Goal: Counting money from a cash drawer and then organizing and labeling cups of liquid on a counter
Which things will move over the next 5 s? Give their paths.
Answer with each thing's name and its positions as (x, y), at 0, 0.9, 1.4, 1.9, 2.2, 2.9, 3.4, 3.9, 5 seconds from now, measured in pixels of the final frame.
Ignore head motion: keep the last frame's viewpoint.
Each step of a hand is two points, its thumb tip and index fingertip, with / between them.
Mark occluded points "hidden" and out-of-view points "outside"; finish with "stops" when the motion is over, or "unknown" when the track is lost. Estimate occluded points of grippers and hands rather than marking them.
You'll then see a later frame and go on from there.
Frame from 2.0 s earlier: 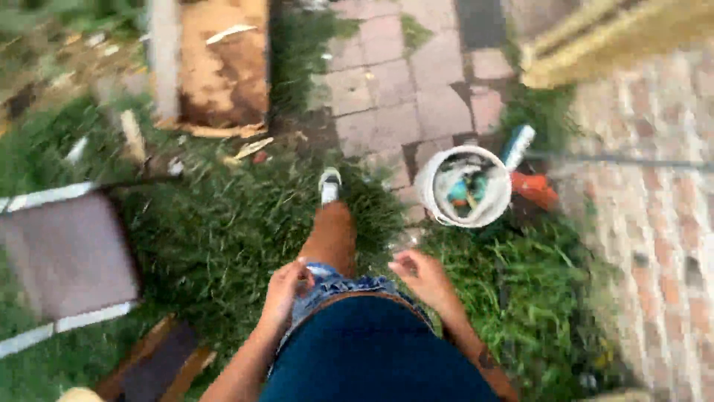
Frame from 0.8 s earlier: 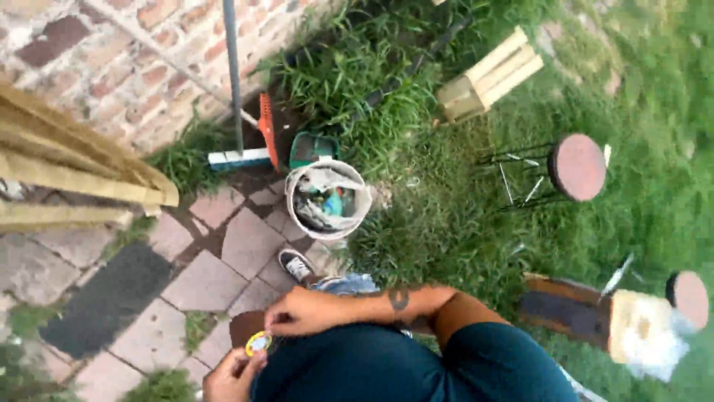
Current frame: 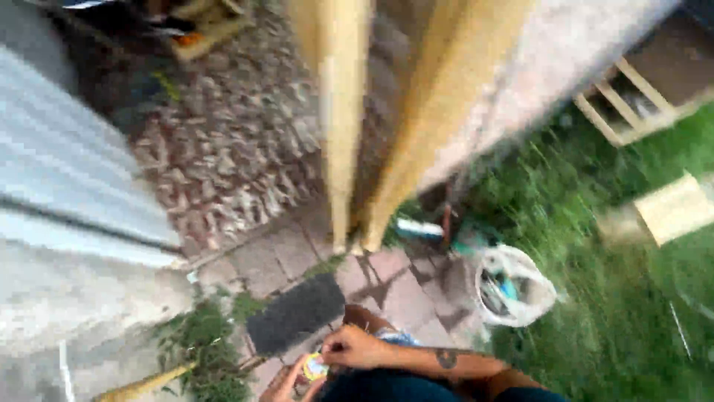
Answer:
round yellow sticker: (316, 365) (159, 160) (151, 30) outside outside outside outside outside outside
left hand: (321, 375)/(310, 354) (162, 186)/(150, 164) (158, 40)/(157, 27) outside outside outside outside outside outside
right hand: (319, 361)/(330, 362) (148, 145)/(157, 150) (147, 24)/(160, 31) outside outside outside outside outside outside

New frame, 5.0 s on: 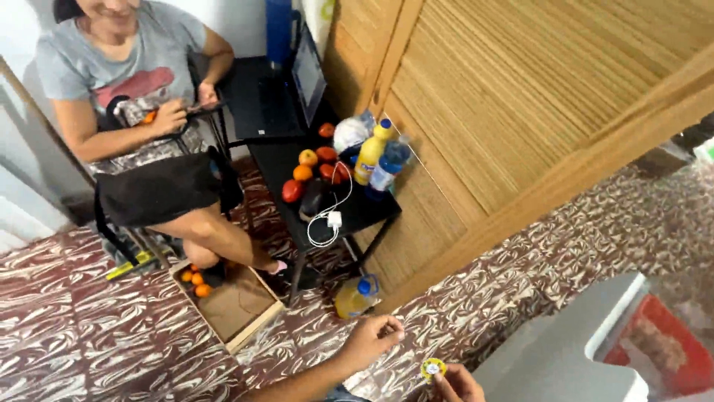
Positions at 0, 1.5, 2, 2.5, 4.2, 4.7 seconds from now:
round yellow sticker: (433, 369) outside outside outside hidden hidden
left hand: (402, 337)/(403, 336) outside unknown
right hand: (436, 372)/(437, 371) outside outside outside unknown

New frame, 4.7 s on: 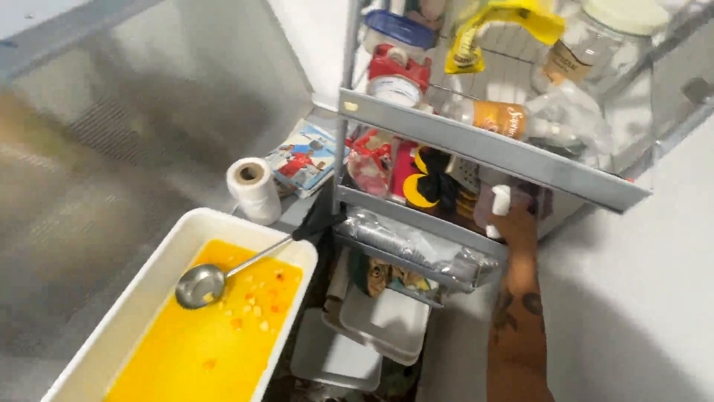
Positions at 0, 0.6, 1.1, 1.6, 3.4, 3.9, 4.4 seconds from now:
right hand: (484, 213)/(513, 203) outside outside outside unknown

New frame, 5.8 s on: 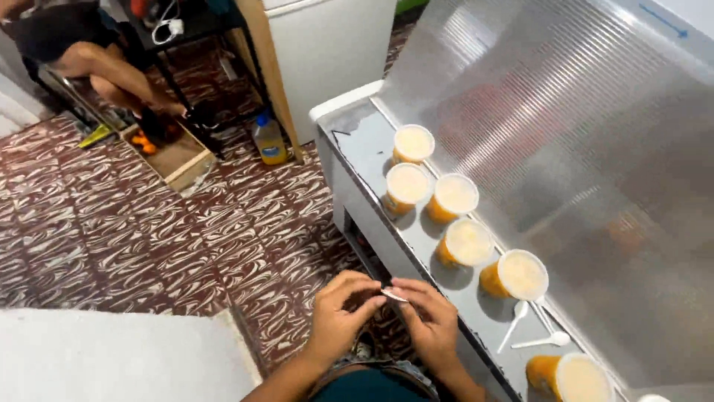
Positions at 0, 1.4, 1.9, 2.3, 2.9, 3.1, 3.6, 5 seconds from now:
round yellow sticker: (394, 295) (359, 151) stops
lidded plastic cup of orange fruit salad: (406, 189) (399, 185) (400, 189) (380, 186) (390, 140) (409, 152) (384, 127) (382, 125)
left hand: (385, 296)/(383, 288) (391, 205)/(407, 168) (373, 204)/(386, 173) (368, 209)/(387, 148) (352, 154)/(390, 62) (327, 114)/(358, 61) (353, 138)/(369, 111) (348, 133)/(367, 110)
right hand: (398, 300)/(392, 290) (373, 203)/(419, 197) (375, 195)/(418, 192) (357, 214)/(404, 200) (369, 182)/(429, 165) (371, 178)/(433, 161) (371, 163)/(430, 150) (371, 162)/(430, 155)

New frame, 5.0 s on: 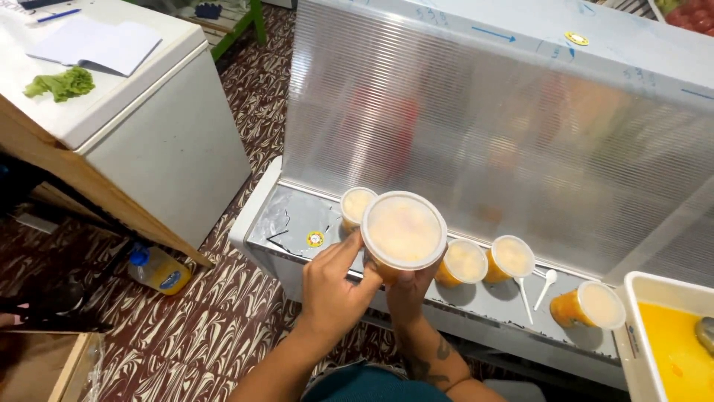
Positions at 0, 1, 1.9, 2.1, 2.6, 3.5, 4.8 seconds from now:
left hand: (373, 263)/(371, 229) (364, 265)/(360, 265) (365, 276)/(364, 277) (363, 271)/(364, 273) (375, 278)/(362, 282) (379, 274)/(360, 286) (379, 272)/(365, 284)
right hand: (406, 272)/(433, 225) (400, 272)/(429, 230) (419, 269)/(420, 221) (422, 268)/(421, 218) (415, 281)/(422, 231) (417, 277)/(419, 225) (475, 305)/(452, 258)

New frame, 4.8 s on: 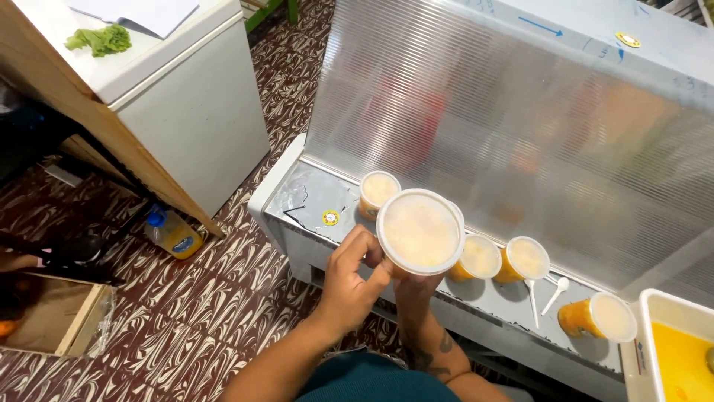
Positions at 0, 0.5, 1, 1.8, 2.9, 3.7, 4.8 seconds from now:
lidded plastic cup of orange fruit salad: (419, 236) (418, 235) (422, 227) (440, 214) (451, 209) (458, 211) (444, 221)
left hand: (390, 258)/(374, 269) (381, 259)/(373, 267) (395, 268)/(391, 257) (330, 207)/(328, 205) (321, 186)/(322, 171) (442, 238)/(439, 232) (420, 246)/(424, 247)
right hand: (480, 306)/(462, 257) (485, 308)/(460, 258) (486, 308)/(457, 258) (533, 288)/(485, 245) (497, 222)/(433, 187) (479, 233)/(429, 205) (453, 231)/(410, 218)

